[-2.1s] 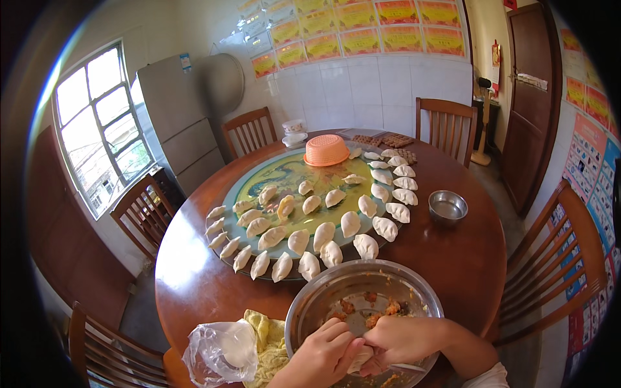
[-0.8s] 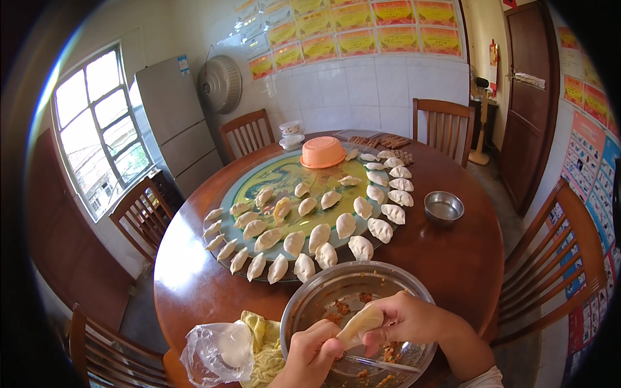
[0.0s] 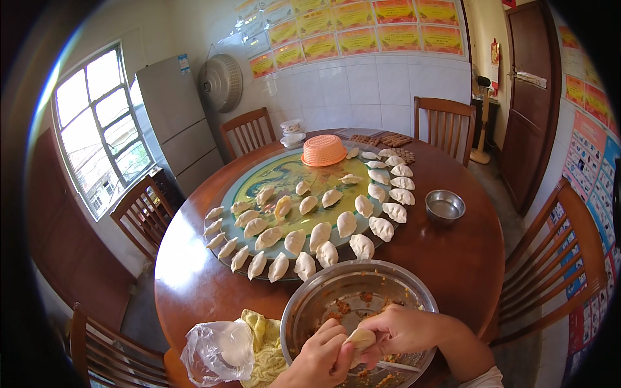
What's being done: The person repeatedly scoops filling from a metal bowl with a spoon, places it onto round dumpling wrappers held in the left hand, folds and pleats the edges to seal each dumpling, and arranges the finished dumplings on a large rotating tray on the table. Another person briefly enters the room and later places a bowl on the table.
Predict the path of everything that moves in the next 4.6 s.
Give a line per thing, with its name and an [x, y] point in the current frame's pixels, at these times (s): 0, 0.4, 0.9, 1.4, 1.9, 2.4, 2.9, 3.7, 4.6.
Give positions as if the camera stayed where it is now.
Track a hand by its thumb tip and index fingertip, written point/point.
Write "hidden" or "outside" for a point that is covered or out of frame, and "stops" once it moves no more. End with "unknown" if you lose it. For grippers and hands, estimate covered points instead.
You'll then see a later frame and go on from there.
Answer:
white dumpling: [360, 342] [356, 349] [356, 353] [301, 240] [315, 205] [325, 181] stops
left hand: [357, 341]/[347, 348] [353, 341]/[345, 347] [355, 338]/[345, 341] [297, 220]/[309, 227] [323, 181]/[314, 176] [180, 349]/[182, 345] [246, 367]/[240, 344] [263, 358]/[250, 325] [236, 340]/[232, 332]
right hand: [359, 359]/[360, 351] [358, 363]/[365, 355] [357, 365]/[367, 353] [389, 275]/[390, 270] [398, 269]/[400, 266] [411, 247]/[409, 250] [409, 259]/[404, 263] [420, 252]/[420, 256] [406, 278]/[409, 282]

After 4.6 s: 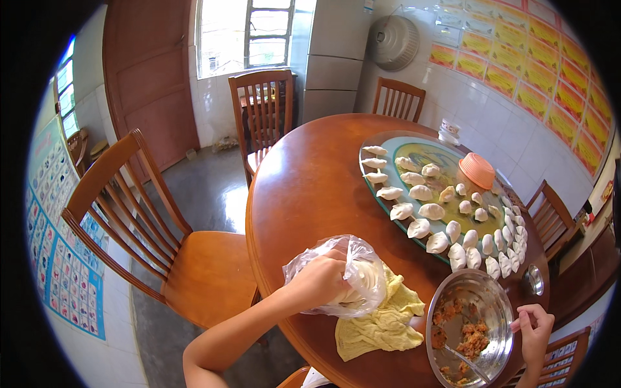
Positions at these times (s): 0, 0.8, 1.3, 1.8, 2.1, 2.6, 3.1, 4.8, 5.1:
round dumpling wrapper / dumpling: hidden [406, 309] [478, 288] [428, 277] [417, 278] [420, 284] [428, 289] [449, 317] [449, 316]
metal spoon: [459, 356] [459, 356] [459, 356] [460, 351] [497, 318] [467, 340] [469, 366] [506, 319] [526, 334]
left hand: [350, 284]/[348, 273] [378, 288]/[395, 281] [483, 274]/[496, 272] [426, 256]/[444, 251] [414, 257]/[431, 248] [414, 262]/[433, 254] [420, 266]/[442, 260] [446, 295]/[464, 292] [444, 294]/[462, 291]
right hand: [524, 310]/[520, 314] [507, 326]/[494, 324] [483, 308]/[485, 305] [474, 367]/[479, 367] [510, 328]/[510, 334] [483, 356]/[481, 356] [500, 358]/[494, 365] [515, 352]/[522, 342] [517, 352]/[523, 343]

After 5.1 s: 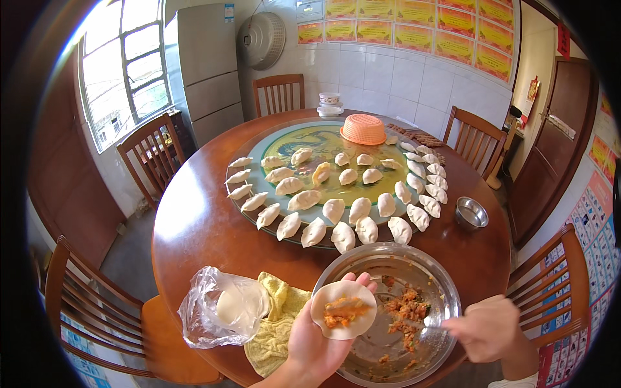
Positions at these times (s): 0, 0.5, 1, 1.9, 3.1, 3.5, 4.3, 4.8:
round dumpling wrapper / dumpling: [343, 309] [328, 304] [299, 293] [363, 303] [388, 343] [391, 343] [415, 296] [401, 282]
metal spoon: [428, 327] [425, 327] [408, 357] stops
left hand: [323, 291]/[353, 277] [305, 288]/[329, 268] [275, 281]/[299, 253] [338, 282]/[366, 252] [373, 316]/[411, 302] [373, 312]/[413, 302] [402, 306]/[405, 284] [393, 287]/[391, 270]
right hand: [450, 329]/[451, 320] [451, 333]/[443, 327] [469, 274]/[465, 260] [388, 368]/[389, 340] [412, 329]/[414, 321] [403, 326]/[404, 317] [419, 294]/[423, 288] [410, 272]/[398, 269]

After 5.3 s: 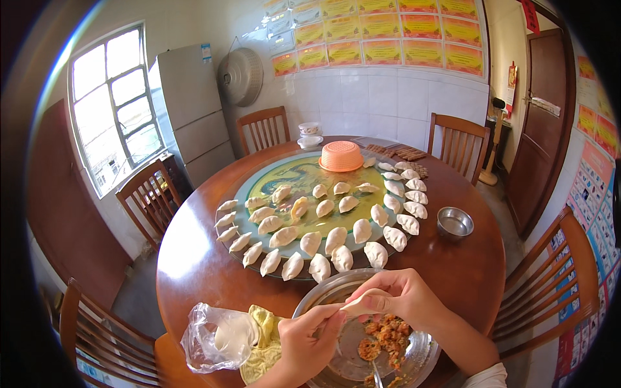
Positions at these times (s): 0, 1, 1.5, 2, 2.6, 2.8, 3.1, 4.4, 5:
round dumpling wrapper / dumpling: [361, 304] [356, 319] [365, 324] [354, 325] [357, 325] [364, 326] [365, 327] [371, 349] [362, 364]
left hand: [341, 313]/[341, 307] [338, 319]/[337, 310] [345, 324]/[345, 316] [338, 321]/[337, 319] [353, 333]/[349, 323] [355, 332]/[352, 323] [353, 333]/[350, 326] [364, 355]/[352, 359] [365, 351]/[350, 354]
right hand: [365, 297]/[354, 298] [361, 314]/[355, 309] [358, 330]/[354, 315] [371, 325]/[371, 316] [359, 329]/[362, 317] [357, 333]/[362, 321] [357, 338]/[362, 317] [364, 372]/[364, 363] [364, 376]/[372, 359]

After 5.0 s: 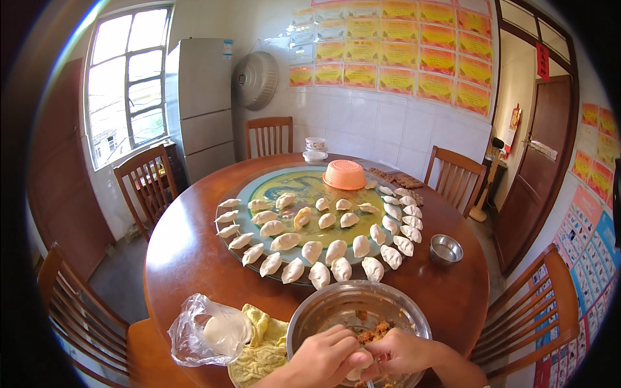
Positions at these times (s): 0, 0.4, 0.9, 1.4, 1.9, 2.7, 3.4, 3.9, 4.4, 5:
round dumpling wrapper / dumpling: [359, 367] [356, 361] [357, 361] [365, 355] [368, 345] [376, 326] [373, 338] [366, 357] [358, 350] [322, 322]
left hand: [366, 353]/[350, 355] [362, 344]/[352, 346] [362, 344]/[350, 345] [364, 347]/[348, 353] [363, 347]/[357, 349] [365, 347]/[352, 355] [362, 354]/[352, 358] [364, 354]/[346, 359] [353, 336]/[358, 330] [315, 305]/[325, 293]
right hand: [361, 378]/[366, 364] [359, 376]/[359, 365] [360, 375]/[365, 365] [365, 370]/[363, 360] [368, 363]/[362, 352] [378, 340]/[363, 335] [374, 354]/[365, 346] [371, 373]/[366, 363] [362, 365]/[371, 356] [393, 296]/[391, 273]

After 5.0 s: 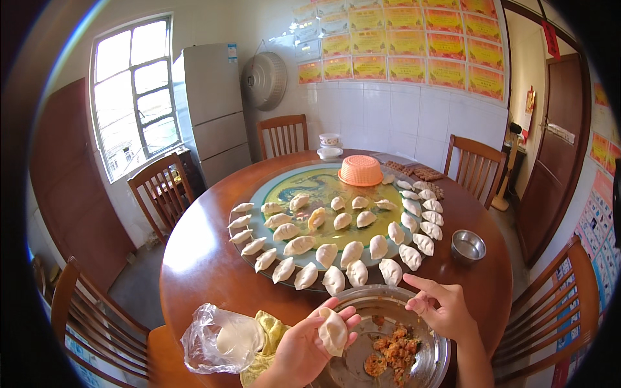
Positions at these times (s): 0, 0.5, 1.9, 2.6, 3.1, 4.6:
round dumpling wrapper / dumpling: [333, 332] [336, 335] [337, 336] [294, 254] [309, 183] [288, 204]
left hand: [325, 315]/[337, 301] [327, 319]/[344, 305] [325, 322]/[345, 309] [299, 247]/[301, 235] [309, 196]/[313, 187] [243, 356]/[242, 346]
right hand: [410, 303]/[408, 278] [411, 304]/[409, 282] [408, 305]/[405, 285] [400, 311]/[396, 294] [421, 300]/[421, 282] [409, 305]/[405, 302]

